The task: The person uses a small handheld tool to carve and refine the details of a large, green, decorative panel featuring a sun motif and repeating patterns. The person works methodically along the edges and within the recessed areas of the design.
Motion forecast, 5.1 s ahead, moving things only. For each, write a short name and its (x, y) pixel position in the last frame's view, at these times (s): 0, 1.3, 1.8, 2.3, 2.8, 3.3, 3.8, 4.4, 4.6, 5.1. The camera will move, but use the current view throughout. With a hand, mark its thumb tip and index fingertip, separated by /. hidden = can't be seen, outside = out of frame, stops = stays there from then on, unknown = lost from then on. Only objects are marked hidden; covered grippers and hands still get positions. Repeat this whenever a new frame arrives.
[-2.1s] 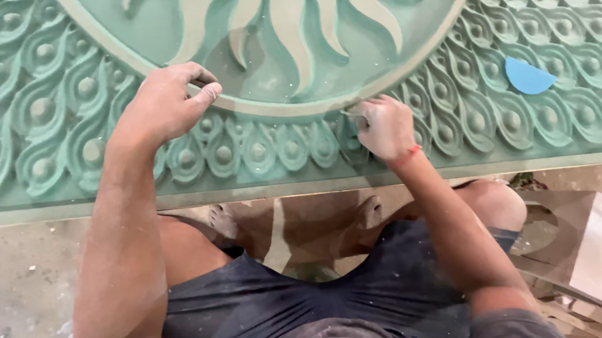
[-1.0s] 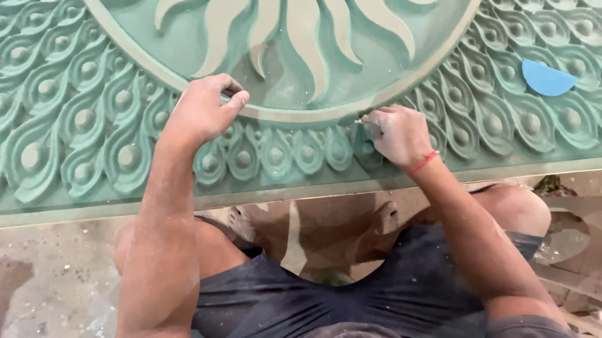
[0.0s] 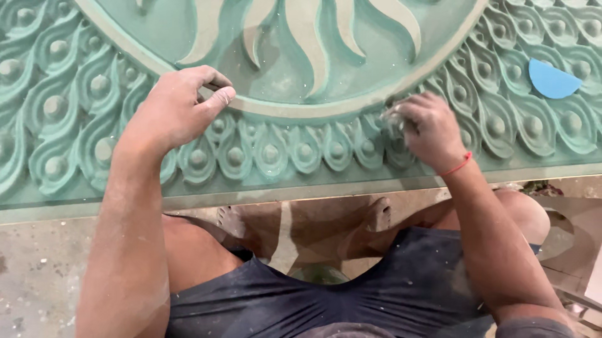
small folded piece of sandpaper: (391, 114) (396, 93) (384, 108) (371, 114) (378, 105) (362, 114) (362, 118) (362, 124) (362, 121) (372, 108)
left hand: (230, 93)/(226, 88) (243, 101)/(237, 95) (234, 100)/(228, 98) (239, 102)/(234, 99) (243, 104)/(239, 100) (245, 105)/(240, 99) (250, 109)/(245, 101) (255, 109)/(249, 104) stops
right hand: (406, 118)/(389, 115) (398, 102)/(404, 96) (388, 109)/(389, 98) (386, 113)/(378, 104) (386, 106)/(378, 97) (363, 119)/(358, 112) (362, 120)/(357, 113) (360, 128)/(366, 126) (359, 126)/(365, 124) (367, 114)/(375, 111)

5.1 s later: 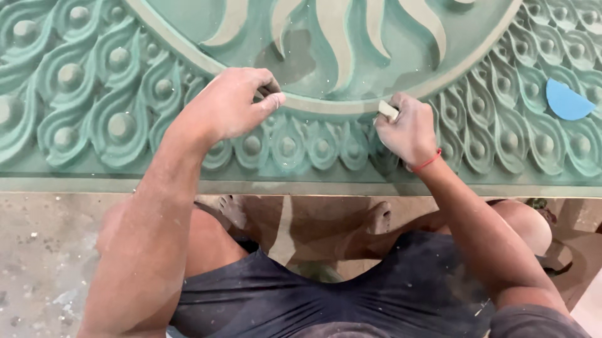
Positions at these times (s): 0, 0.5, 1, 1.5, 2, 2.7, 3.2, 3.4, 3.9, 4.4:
small folded piece of sandpaper: (388, 111) (383, 129) (382, 118) (385, 125) (380, 117) (375, 116) (360, 124) (355, 117) (363, 126) (361, 112)
left hand: (278, 99)/(273, 95) (282, 101)/(276, 96) (279, 102)/(273, 95) (285, 104)/(278, 99) (263, 88)/(259, 83) (269, 93)/(264, 85) (269, 94)/(262, 88) (269, 96)/(263, 89) (267, 95)/(261, 88) (271, 99)/(267, 93)
right hand: (382, 117)/(390, 115) (374, 126)/(387, 128) (378, 121)/(385, 119) (375, 122)/(382, 121) (382, 121)/(372, 111) (372, 119)/(370, 115) (373, 124)/(361, 119) (368, 114)/(360, 112) (374, 127)/(363, 123) (369, 110)/(362, 104)

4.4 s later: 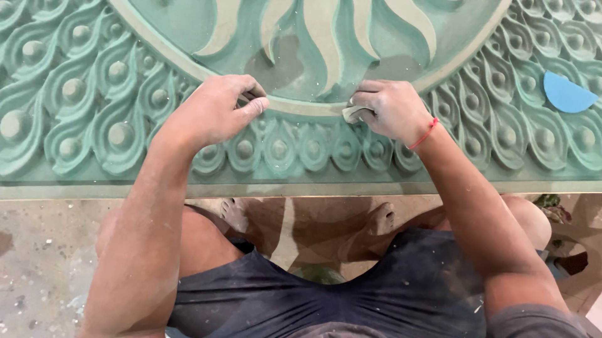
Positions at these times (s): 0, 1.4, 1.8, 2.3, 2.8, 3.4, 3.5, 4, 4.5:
small folded piece of sandpaper: (355, 113) (353, 131) (353, 128) (349, 124) (356, 127) (357, 122) (359, 125) (349, 115) (350, 125)
left hand: (263, 104)/(260, 98) (271, 103)/(266, 97) (274, 100)/(270, 98) (284, 108)/(277, 104) (279, 106)/(271, 103) (284, 109)/(276, 107) (285, 110)/(277, 107) (277, 107)/(271, 102) (276, 110)/(270, 105)
right hand: (363, 111)/(355, 105) (366, 137)/(356, 131) (368, 130)/(357, 122) (362, 142)/(355, 126) (363, 135)/(358, 122) (363, 134)/(362, 111) (363, 134)/(358, 120) (359, 127)/(348, 114) (362, 133)/(357, 124)

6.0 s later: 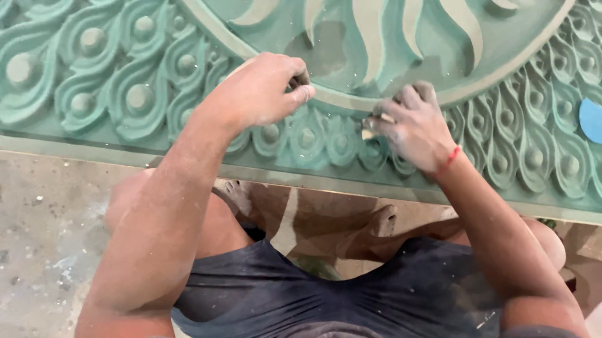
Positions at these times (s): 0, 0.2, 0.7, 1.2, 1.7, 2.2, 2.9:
small folded piece of sandpaper: (373, 130) (362, 145) (375, 126) (369, 138) (355, 137) (347, 143) (371, 132)
left hand: (308, 91)/(300, 87) (307, 92)/(299, 87) (310, 92)/(300, 91) (314, 92)/(302, 90) (293, 91)/(280, 82) (285, 94)/(278, 85) (305, 88)/(298, 84)
right hand: (381, 131)/(367, 127) (371, 140)/(361, 136) (380, 128)/(369, 125) (378, 135)/(368, 129) (366, 141)/(352, 130) (357, 142)/(353, 132) (382, 134)/(366, 129)

